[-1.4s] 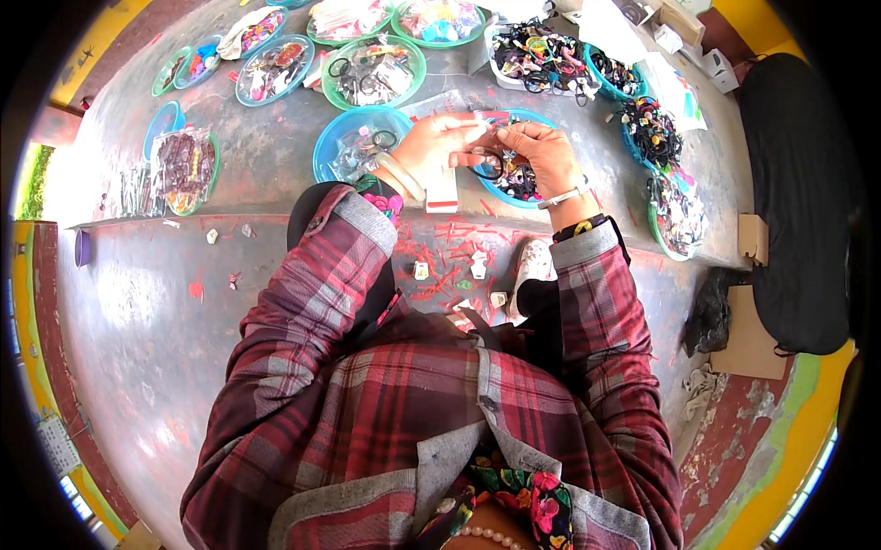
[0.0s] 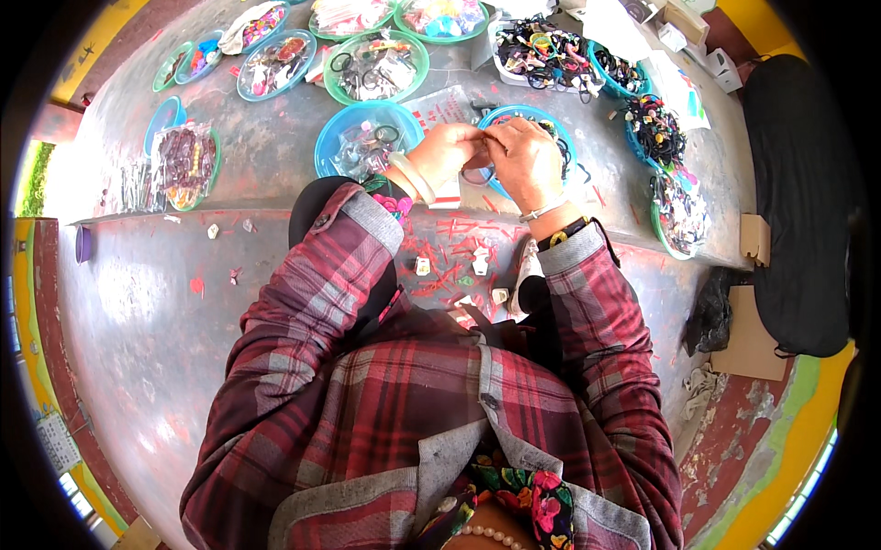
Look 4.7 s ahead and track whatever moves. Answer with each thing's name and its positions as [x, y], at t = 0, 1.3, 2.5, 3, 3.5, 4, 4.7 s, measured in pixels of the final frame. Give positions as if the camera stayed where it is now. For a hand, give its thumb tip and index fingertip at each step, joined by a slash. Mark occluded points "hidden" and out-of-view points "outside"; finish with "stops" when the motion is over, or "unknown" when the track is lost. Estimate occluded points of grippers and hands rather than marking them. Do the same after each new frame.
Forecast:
black hair tie in a clear bag: [476, 165] [476, 170] [480, 163] [477, 163] [478, 160] [479, 158] [453, 134]
left hand: [485, 144]/[498, 143] [481, 155]/[488, 155] [479, 134]/[495, 134] [482, 139]/[493, 141] [480, 154]/[486, 150] [481, 142]/[488, 139] [444, 103]/[457, 109]
right hand: [493, 139]/[491, 133] [493, 150]/[497, 147] [508, 134]/[503, 128] [500, 139]/[493, 132] [496, 147]/[497, 146] [513, 135]/[512, 133] [515, 169]/[512, 166]

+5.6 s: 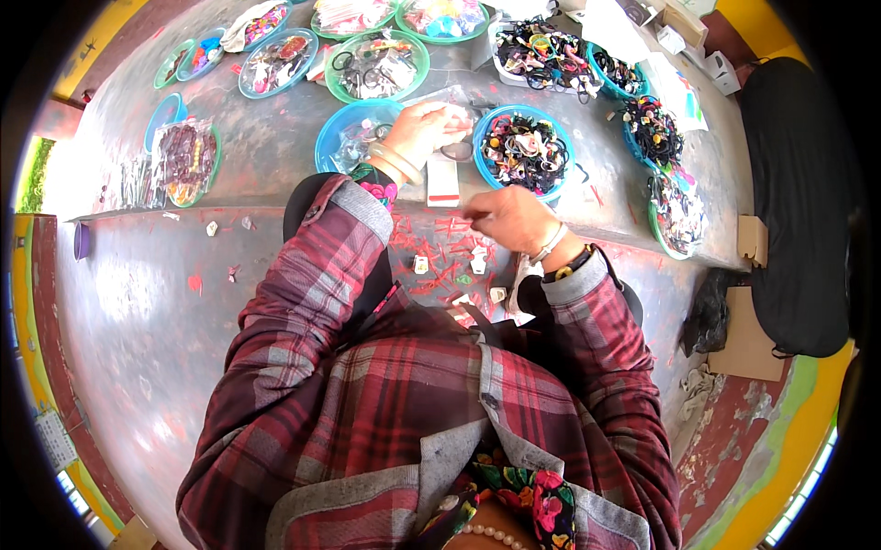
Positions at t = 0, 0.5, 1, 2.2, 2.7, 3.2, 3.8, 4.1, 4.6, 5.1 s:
black hair tie in a clear bag: [457, 139] [491, 156] [499, 159] [494, 170] [493, 171] [498, 167] [506, 166] [506, 167] [504, 169] [463, 143]
left hand: [449, 108]/[464, 115] [468, 116]/[488, 127] [487, 128]/[499, 135] [476, 114]/[495, 132] [482, 131]/[491, 140] [491, 137]/[499, 140] [487, 128]/[500, 141] [492, 134]/[501, 142] [491, 143]/[491, 153] [445, 127]/[446, 132]
right hand: [480, 223]/[477, 216] [509, 149]/[512, 140] [521, 139]/[517, 140] [520, 145]/[512, 138] [519, 149]/[509, 138] [509, 143]/[509, 137] [521, 137]/[519, 140] [518, 138]/[515, 141] [519, 136]/[514, 139] [533, 134]/[520, 133]

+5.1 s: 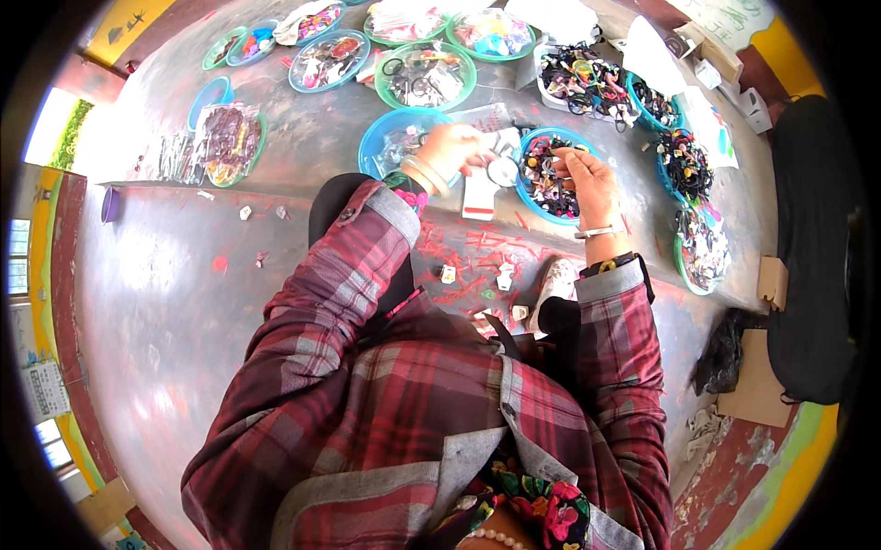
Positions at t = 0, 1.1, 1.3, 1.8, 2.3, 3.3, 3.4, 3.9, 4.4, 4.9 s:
black hair tie in a clear bag: [501, 158] [413, 149] hidden hidden hidden hidden hidden hidden hidden hidden
stack of clear bags with red strip: [479, 195] [479, 195] [479, 195] [479, 195] [495, 187] [571, 196] [569, 193] [559, 189] [580, 200] [620, 209]
left hand: [485, 141]/[486, 147] [411, 134]/[407, 132] [467, 186]/[460, 188] [477, 200]/[454, 189] [474, 194]/[467, 190] [515, 194]/[521, 190] [515, 194]/[520, 190] [516, 196]/[523, 192] [517, 196]/[523, 193] [512, 193]/[519, 187]
right hand: [568, 155]/[556, 153] [555, 163]/[542, 163] [558, 160]/[545, 161] [562, 162]/[549, 161] [556, 162]/[543, 163] [536, 174]/[541, 151] [536, 176]/[538, 151] [533, 179]/[533, 160] [533, 177]/[536, 170] [526, 177]/[533, 159]

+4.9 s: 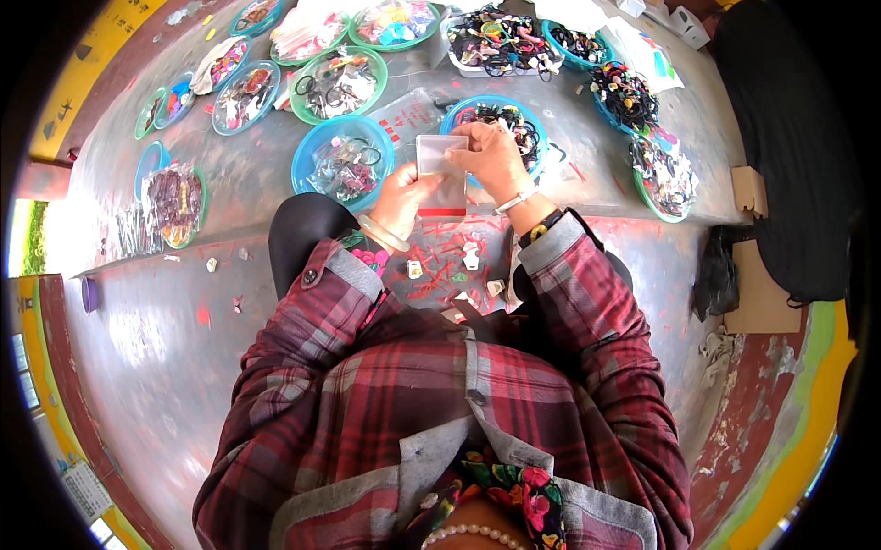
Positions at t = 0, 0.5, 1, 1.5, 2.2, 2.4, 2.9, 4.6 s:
stack of clear bags with red strip: [442, 176] [445, 168] [445, 179] [445, 190] [420, 207] [428, 203] [450, 196] [442, 206]
left hand: [438, 176]/[445, 167] [391, 147]/[397, 108] [483, 140]/[523, 113] [351, 97]/[451, 82] [311, 128]/[395, 104] [314, 130]/[390, 104] [361, 142]/[372, 146] [448, 199]/[460, 192]
right hand: [449, 155]/[453, 135] [462, 164]/[457, 158] [461, 189]/[458, 185] [459, 186]/[455, 184] [452, 202]/[395, 168] [456, 197]/[417, 169] [454, 172]/[453, 129] [441, 173]/[450, 168]

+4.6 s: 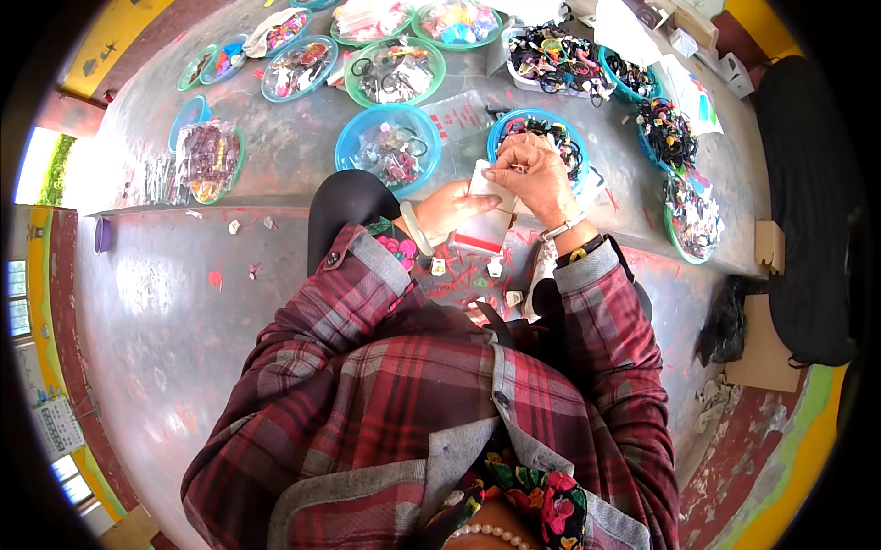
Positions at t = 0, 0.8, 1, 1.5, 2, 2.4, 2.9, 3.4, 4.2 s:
stack of clear bags with red strip: [486, 208] [479, 195] [481, 197] [482, 194] [484, 197] [461, 216] [470, 182] [474, 191] [474, 191]
single clear bag with red strip: hidden hidden hidden [502, 189] [514, 184] [527, 145] [527, 145] [499, 130] [487, 151]
left hand: [494, 201]/[505, 197] [483, 184]/[498, 176] [487, 195]/[502, 180] [490, 204]/[503, 184] [490, 210]/[505, 194] [461, 215]/[461, 209] [464, 174]/[459, 157] [471, 154]/[483, 139] [459, 140]/[473, 141]
right hand: [492, 175]/[501, 172] [494, 182]/[488, 166] [497, 172]/[498, 166] [506, 156]/[507, 150] [528, 143]/[525, 145] [558, 128]/[551, 129] [551, 136]/[544, 136] [538, 138]/[533, 136] [504, 162]/[502, 150]

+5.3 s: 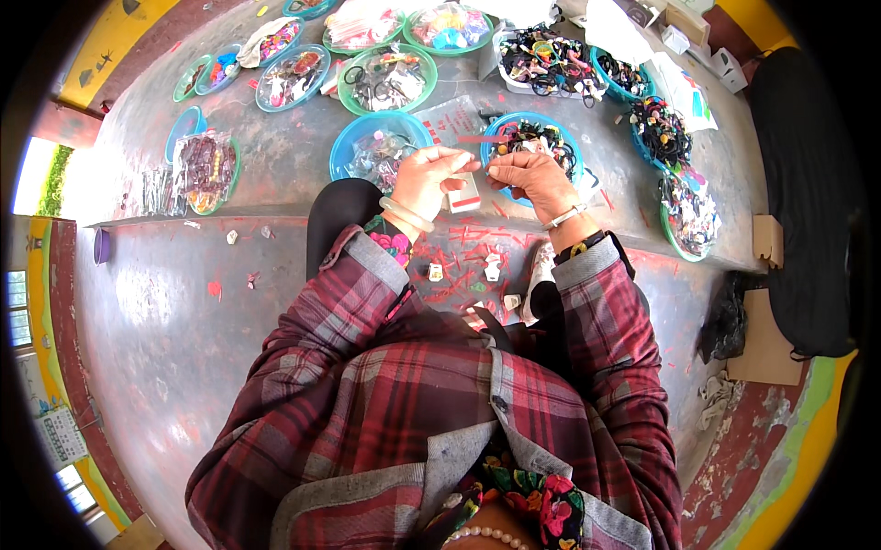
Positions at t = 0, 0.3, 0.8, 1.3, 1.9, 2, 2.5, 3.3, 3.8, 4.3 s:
single clear bag with red strip: [482, 151] [484, 152] [485, 150] [476, 151] [470, 145] [471, 151] [470, 153] [481, 166] stops
left hand: [461, 154]/[467, 156] [466, 159]/[474, 159] [479, 174]/[486, 176] [468, 164]/[475, 166] [477, 165]/[479, 162] [480, 166]/[484, 165] [465, 153]/[478, 155] [467, 156]/[474, 157] [474, 164]/[481, 165] [480, 176]/[483, 174]
right hand: [496, 168]/[491, 168] [498, 166]/[495, 167] [495, 168]/[501, 169] [488, 174]/[491, 175] [494, 166]/[508, 171] [494, 167]/[506, 171] [495, 163]/[509, 151] [497, 171]/[495, 170] [500, 167]/[504, 162] [499, 167]/[492, 143]

